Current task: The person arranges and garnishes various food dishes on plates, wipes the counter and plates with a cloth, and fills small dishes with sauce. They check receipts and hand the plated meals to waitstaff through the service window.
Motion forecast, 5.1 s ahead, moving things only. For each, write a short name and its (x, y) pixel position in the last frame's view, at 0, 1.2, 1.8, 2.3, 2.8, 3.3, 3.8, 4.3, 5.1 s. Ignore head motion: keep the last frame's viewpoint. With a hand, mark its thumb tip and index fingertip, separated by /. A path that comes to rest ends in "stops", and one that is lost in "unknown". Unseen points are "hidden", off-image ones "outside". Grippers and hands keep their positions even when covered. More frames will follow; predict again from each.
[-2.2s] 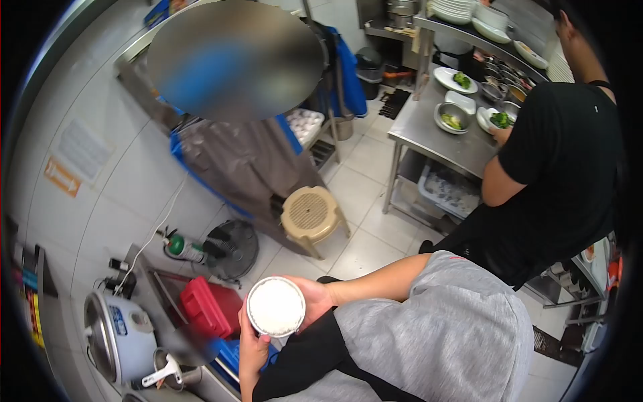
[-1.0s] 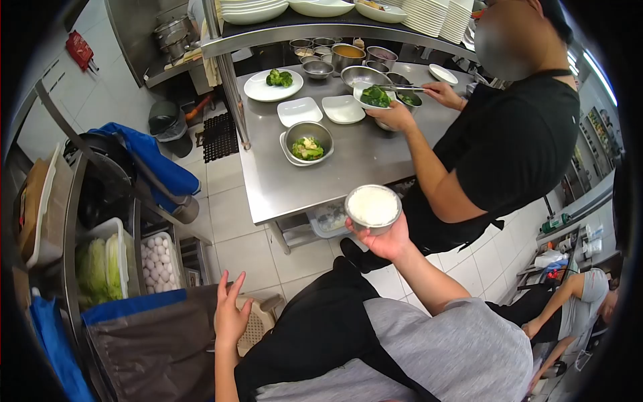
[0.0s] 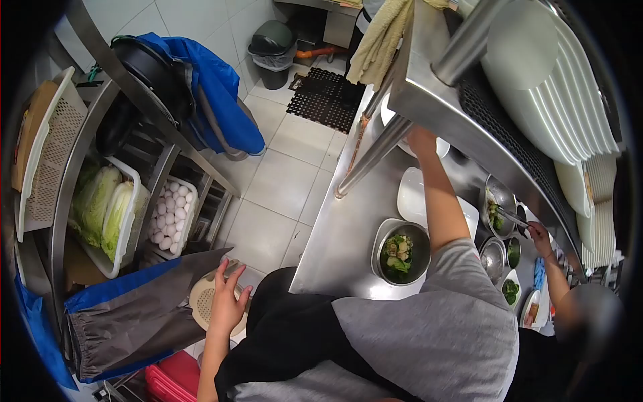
round metal rice mold: hidden hidden (368, 234) (314, 229) (271, 256) (255, 332) outside outside hidden
round mold base disc: hidden hidden hidden (408, 125) (380, 199) (324, 317) outside outside hidden
left hand: (250, 290)/(244, 268) (258, 279)/(252, 257) (359, 252)/(348, 220) (301, 241)/(302, 221) (258, 267)/(259, 254) (231, 335)/(241, 319) outside outside outside
right hand: (406, 123)/(411, 109) (419, 140)/(423, 133) (389, 251)/(370, 254) (400, 147)/(402, 145) (420, 120)/(423, 120) (349, 308)/(334, 302) outside outside outside

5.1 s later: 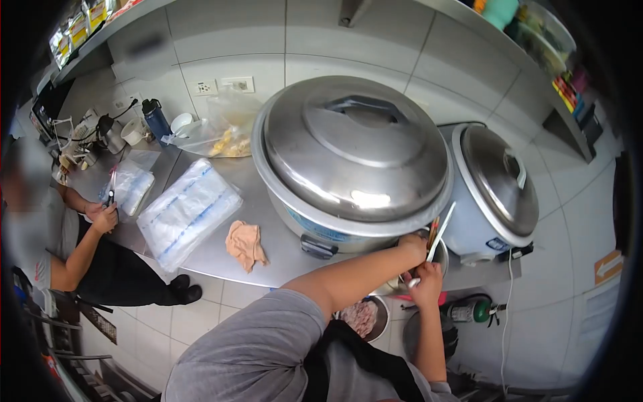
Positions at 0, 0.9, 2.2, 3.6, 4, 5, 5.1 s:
left hand: (422, 254)/(419, 246) (267, 378)/(260, 362) (143, 382)/(142, 380) (74, 331)/(75, 332) (55, 293)/(55, 291) (46, 201)/(48, 198) (48, 194)/(51, 189)
right hand: (406, 276)/(416, 272) (408, 268)/(415, 258) (178, 315)/(182, 309) (52, 276)/(56, 277) (66, 197)/(70, 195) (64, 192)/(68, 192) (60, 193)/(64, 193)

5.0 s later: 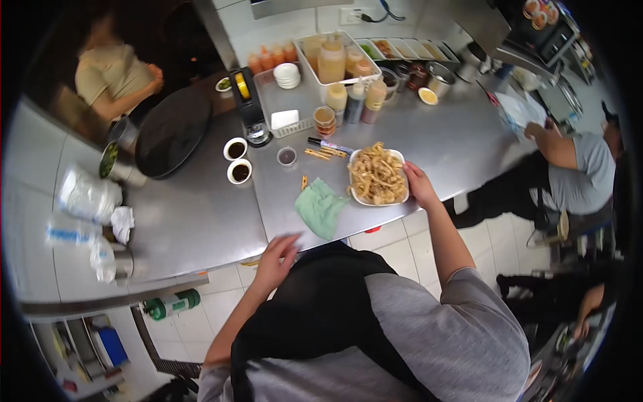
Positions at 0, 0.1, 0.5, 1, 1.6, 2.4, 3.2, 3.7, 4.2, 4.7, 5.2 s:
white dish of fried food: (379, 176) (364, 182) (338, 177) (336, 179) (347, 176) (344, 183) (347, 184) (300, 210) stops
green cloth: (320, 207) (320, 207) (320, 207) (320, 207) (320, 207) (320, 225) (472, 177) (376, 203) (368, 176) (355, 182) (308, 167)
left hand: (297, 252)/(298, 236) (312, 220)/(311, 198) (329, 201)/(336, 164) (312, 167)/(313, 145) (330, 166)/(331, 146) (313, 237)/(315, 227) (317, 186)/(321, 184) (270, 208)/(274, 203) (261, 193)/(268, 196) (266, 177)/(274, 176) (280, 185)/(289, 180)
right hand: (404, 166)/(400, 163) (393, 175)/(389, 171) (371, 186)/(371, 181) (350, 158)/(349, 148) (334, 199)/(328, 187) (354, 222)/(353, 226) (470, 174)/(476, 170) (383, 209)/(373, 210) (318, 170)/(313, 168) (341, 181)/(333, 166) (315, 181)/(306, 178)

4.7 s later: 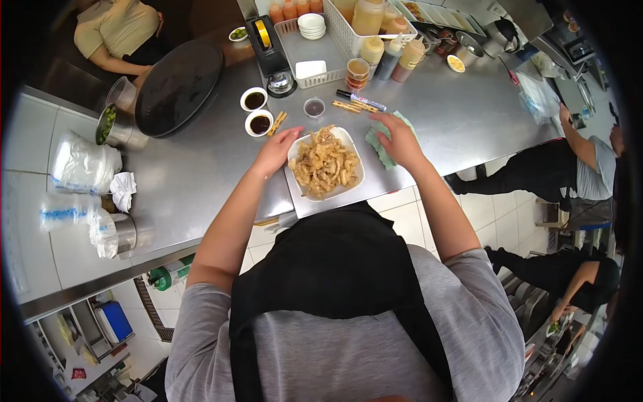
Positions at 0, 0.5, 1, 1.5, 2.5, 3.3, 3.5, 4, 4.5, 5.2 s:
white dish of fried food: (325, 163) (327, 165) (323, 163) (323, 163) (323, 163) (315, 151) (312, 149) (303, 144) stops
green cloth: (389, 140) (339, 120) (390, 157) (440, 156) (395, 158) (388, 145) stops
white dish of broccoli: hidden (518, 128) (518, 128) (518, 128) (518, 128) (518, 128) (517, 125) (490, 118) (434, 118) (434, 118)
left hand: (294, 129)/(301, 128) (309, 138)/(318, 133) (296, 125)/(305, 103) (434, 213)/(456, 179) (276, 139)/(278, 132) (285, 171)/(290, 168) (287, 175)/(291, 171) (284, 171)/(292, 170) (287, 171)/(273, 164) (289, 174)/(271, 169)
right hand: (377, 137)/(370, 121) (349, 135)/(340, 132) (397, 173)/(392, 159) (454, 165)/(441, 155) (390, 170)/(393, 147) (491, 145)/(487, 144) (512, 136)/(507, 141) (489, 139)/(484, 137) (485, 58)/(484, 56) (497, 70)/(499, 71)

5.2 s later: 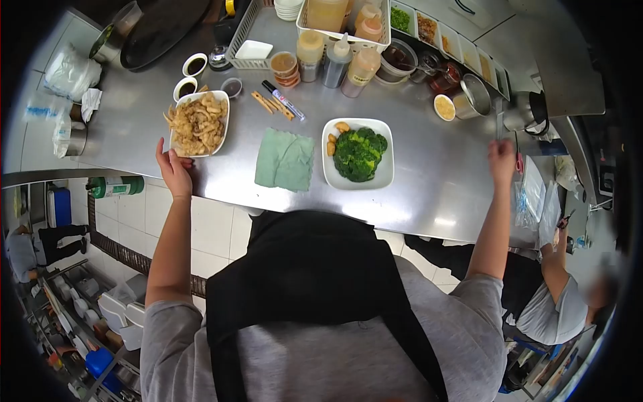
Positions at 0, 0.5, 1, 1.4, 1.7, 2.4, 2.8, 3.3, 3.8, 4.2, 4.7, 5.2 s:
small metal tongs: hidden (409, 146) (360, 132) (386, 152) (356, 134) (378, 154) (385, 169) (380, 172) (386, 173) (340, 145) (361, 146) (361, 136)
right hand: (495, 141)/(499, 144) (421, 169)/(415, 165) (366, 142)/(381, 142) (397, 167)/(413, 171) (366, 141)/(381, 142) (390, 169)/(403, 171) (394, 186)/(407, 181) (387, 188)/(396, 192) (390, 186)/(400, 190) (348, 154)/(360, 157) (369, 155)/(382, 155) (375, 149)/(385, 150)

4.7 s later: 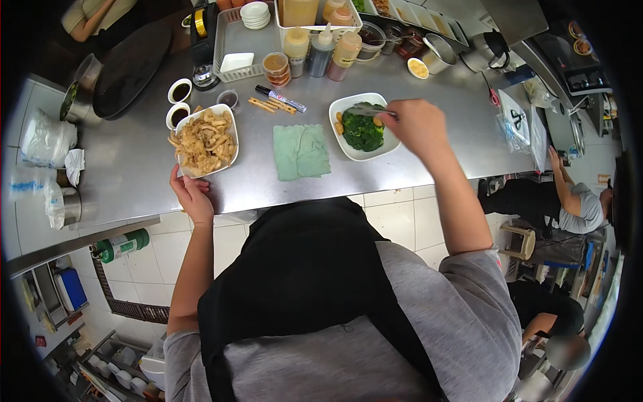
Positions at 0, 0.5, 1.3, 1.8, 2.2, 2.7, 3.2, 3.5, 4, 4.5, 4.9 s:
small metal tongs: (373, 112) (373, 102) (406, 119) (417, 130) (406, 131) (403, 125) (407, 120) (364, 137) (355, 132) (405, 123) (402, 119)
right hand: (383, 116)/(392, 115) (388, 109)/(395, 108) (417, 125)/(424, 127) (427, 134)/(433, 136) (421, 136)/(428, 138) (417, 132)/(421, 137) (418, 128)/(422, 130) (375, 146)/(386, 150) (371, 142)/(377, 147) (418, 133)/(418, 136) (415, 128)/(416, 132)

